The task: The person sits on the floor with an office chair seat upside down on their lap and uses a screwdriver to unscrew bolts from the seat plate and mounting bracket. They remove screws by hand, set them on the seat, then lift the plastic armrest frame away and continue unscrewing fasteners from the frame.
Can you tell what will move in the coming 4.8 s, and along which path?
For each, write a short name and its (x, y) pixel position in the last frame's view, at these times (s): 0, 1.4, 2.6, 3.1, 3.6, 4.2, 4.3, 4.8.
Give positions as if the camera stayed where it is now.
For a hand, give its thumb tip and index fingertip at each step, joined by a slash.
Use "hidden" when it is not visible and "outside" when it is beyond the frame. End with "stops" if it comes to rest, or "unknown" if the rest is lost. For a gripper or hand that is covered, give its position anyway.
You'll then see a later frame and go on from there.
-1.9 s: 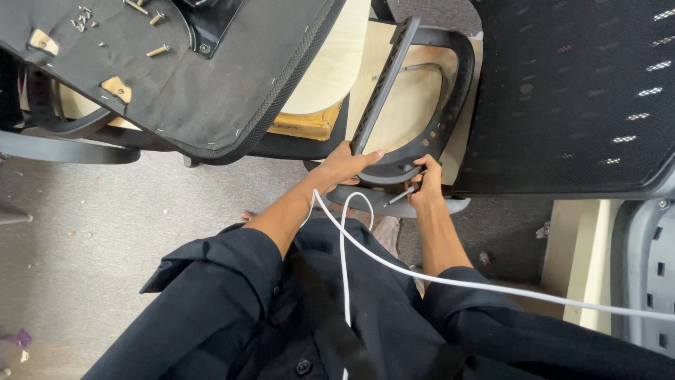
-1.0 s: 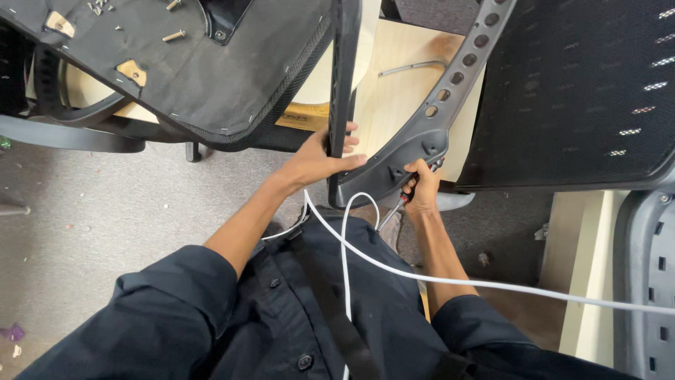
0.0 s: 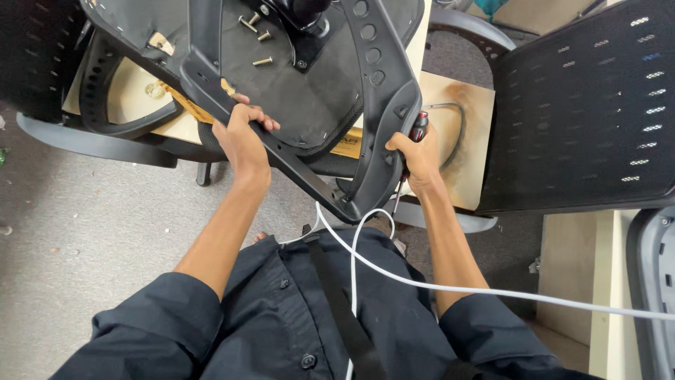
gray plastic armrest frame: (380, 90) (293, 61) (271, 66) (278, 68) (279, 63) (281, 46) (282, 44) (277, 31)
black and red screwdriver: (411, 148) (386, 130) (403, 192) (404, 168) (422, 176) (430, 170) (429, 168) (420, 156)
curved metal strip: (462, 114) (462, 114) (463, 112) (465, 90) (478, 107) (485, 66) (480, 60) (442, 53)
left hand: (251, 112)/(245, 100) (180, 101)/(164, 102) (209, 118)/(194, 119) (205, 113)/(196, 117) (184, 111)/(182, 111) (176, 104)/(185, 113) (182, 104)/(188, 110) (172, 104)/(177, 103)
right hand: (390, 140)/(394, 124) (374, 89)/(368, 96) (407, 166)/(410, 171) (408, 145)/(410, 151) (433, 148)/(430, 150) (434, 138)/(428, 137) (433, 137)/(427, 135) (418, 124)/(411, 124)

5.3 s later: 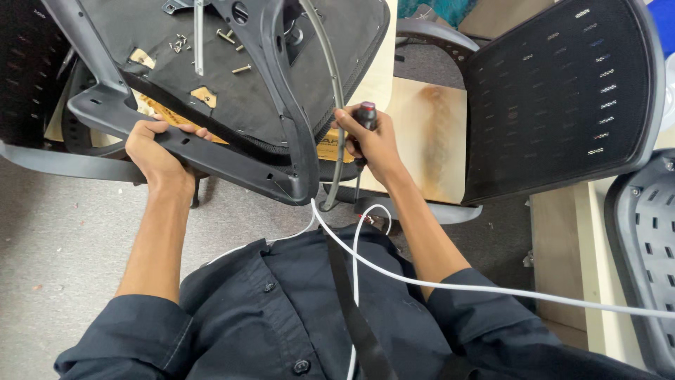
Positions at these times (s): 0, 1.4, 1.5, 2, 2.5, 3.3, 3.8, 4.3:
gray plastic armrest frame: (266, 53) (299, 78) (298, 78) (293, 83) (292, 85) (290, 86) stops
black and red screwdriver: (362, 137) (339, 162) (337, 161) (337, 154) (332, 151) (332, 147) (330, 145) (330, 140)
curved metal strip: (329, 58) (262, 51) (263, 54) (136, 29) (135, 24) (134, 30) (129, 26) (135, 37)
left hand: (159, 124)/(160, 118) (178, 119)/(187, 123) (178, 118)/(188, 123) (174, 115)/(180, 121) (178, 101)/(123, 72) (296, 164)/(295, 152) (295, 164)/(295, 154) (297, 160)/(300, 139)
right hand: (339, 115)/(339, 122) (300, 106)/(291, 112) (304, 105)/(293, 113) (319, 87)/(289, 120) (309, 107)/(287, 115) (307, 106)/(286, 113) (304, 108)/(283, 118) (303, 103)/(283, 107)

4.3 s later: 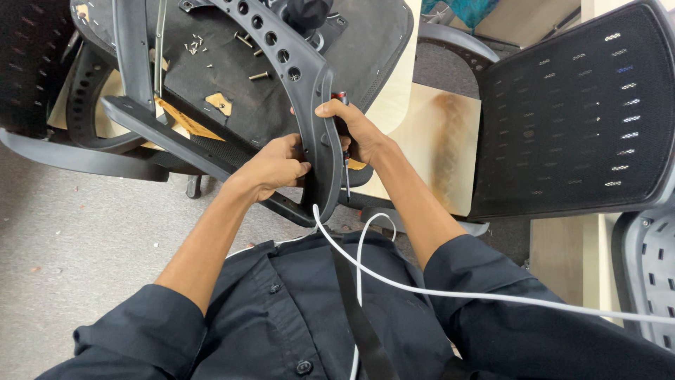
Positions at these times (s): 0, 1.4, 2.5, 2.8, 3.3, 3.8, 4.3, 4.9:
gray plastic armrest frame: (304, 89) (297, 98) (296, 97) (295, 98) (294, 95) (287, 87) (282, 82) (280, 79)
black and red screwdriver: (345, 148) (341, 137) (338, 144) (338, 144) (337, 137) (346, 147) (344, 137) (344, 125)
curved metal strip: (160, 37) (251, 71) (247, 67) (247, 67) hidden hidden hidden hidden
left hand: (309, 165)/(312, 143) (308, 163)/(308, 166) (295, 155)/(304, 149) (296, 154)/(306, 149) (300, 142)/(303, 142) (296, 129)/(300, 132) (295, 123)/(293, 123) (233, 90)/(228, 83)
right hand: (321, 110)/(300, 111) (321, 110)/(327, 129) (317, 113)/(292, 121) (317, 113)/(292, 122) (312, 100)/(313, 124) (314, 106)/(334, 129) (309, 111)/(317, 118) (311, 107)/(316, 96)

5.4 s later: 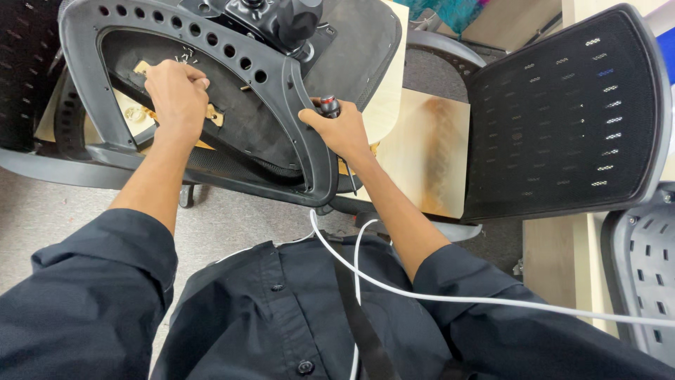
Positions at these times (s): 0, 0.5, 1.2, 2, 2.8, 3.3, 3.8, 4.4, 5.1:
black and red screwdriver: (336, 132) (336, 133) (333, 127) (336, 135) (335, 126) (354, 119) (337, 137) (326, 155) (326, 155)
left hand: (204, 81)/(203, 77) (199, 89)/(198, 85) (294, 143)/(275, 116) (293, 141)/(269, 126) (290, 139)/(279, 131) (284, 131)/(285, 135) stops
right hand: (304, 114)/(309, 105) (303, 114)/(309, 106) (302, 114)/(308, 108) (303, 117)/(310, 110) (301, 115)/(313, 102) (346, 90)/(345, 103) (325, 137)/(332, 126) (316, 155)/(324, 141) (316, 157)/(322, 142)

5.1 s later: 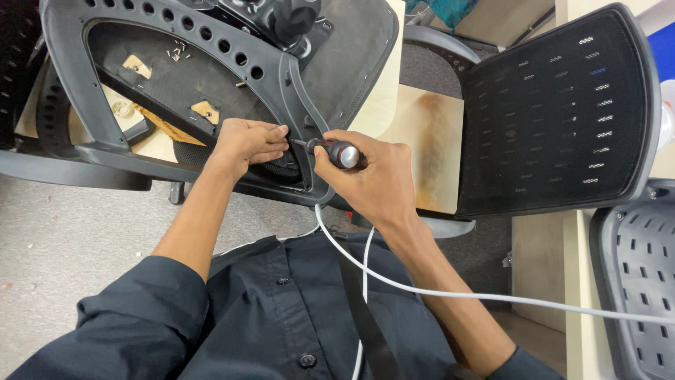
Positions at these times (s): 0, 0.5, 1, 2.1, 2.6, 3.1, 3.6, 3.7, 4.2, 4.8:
black and red screwdriver: (329, 150) (330, 148) (336, 142) (327, 156) (326, 156) (326, 158) (338, 148) (341, 146) (348, 145) (344, 149)
left hand: (285, 128)/(283, 133) (289, 133)/(285, 134) (288, 136)/(282, 133) (283, 140)/(284, 132) (288, 141)/(283, 132) stops
right hand: (319, 152)/(325, 137) (321, 148)/(329, 136) (325, 140)/(334, 134) (316, 163)/(322, 140) (315, 163)/(321, 141) (315, 167)/(319, 145) (331, 147)/(339, 136) (337, 143)/(342, 137) (356, 136)/(353, 135) (349, 144)/(351, 137)

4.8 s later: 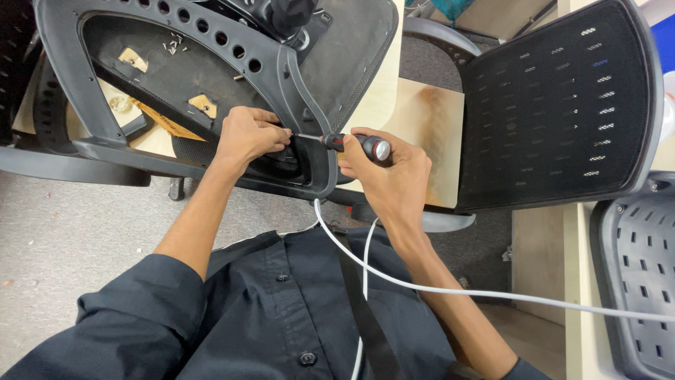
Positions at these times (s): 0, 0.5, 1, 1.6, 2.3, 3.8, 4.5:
black and red screwdriver: (344, 144) (342, 144) (339, 156) (344, 126) (350, 105) (356, 123) (354, 122)
left hand: (287, 134)/(278, 123) (287, 133)/(278, 122) (287, 132)/(279, 121) (287, 133)/(280, 123) (285, 133)/(281, 122) (290, 129)/(284, 124) (284, 119)/(284, 120)
right hand: (349, 138)/(351, 131) (348, 140)/(350, 132) (339, 166)/(344, 147) (348, 126)/(346, 119) (356, 94)/(353, 97) (367, 116)/(360, 112) (358, 116)/(354, 113)

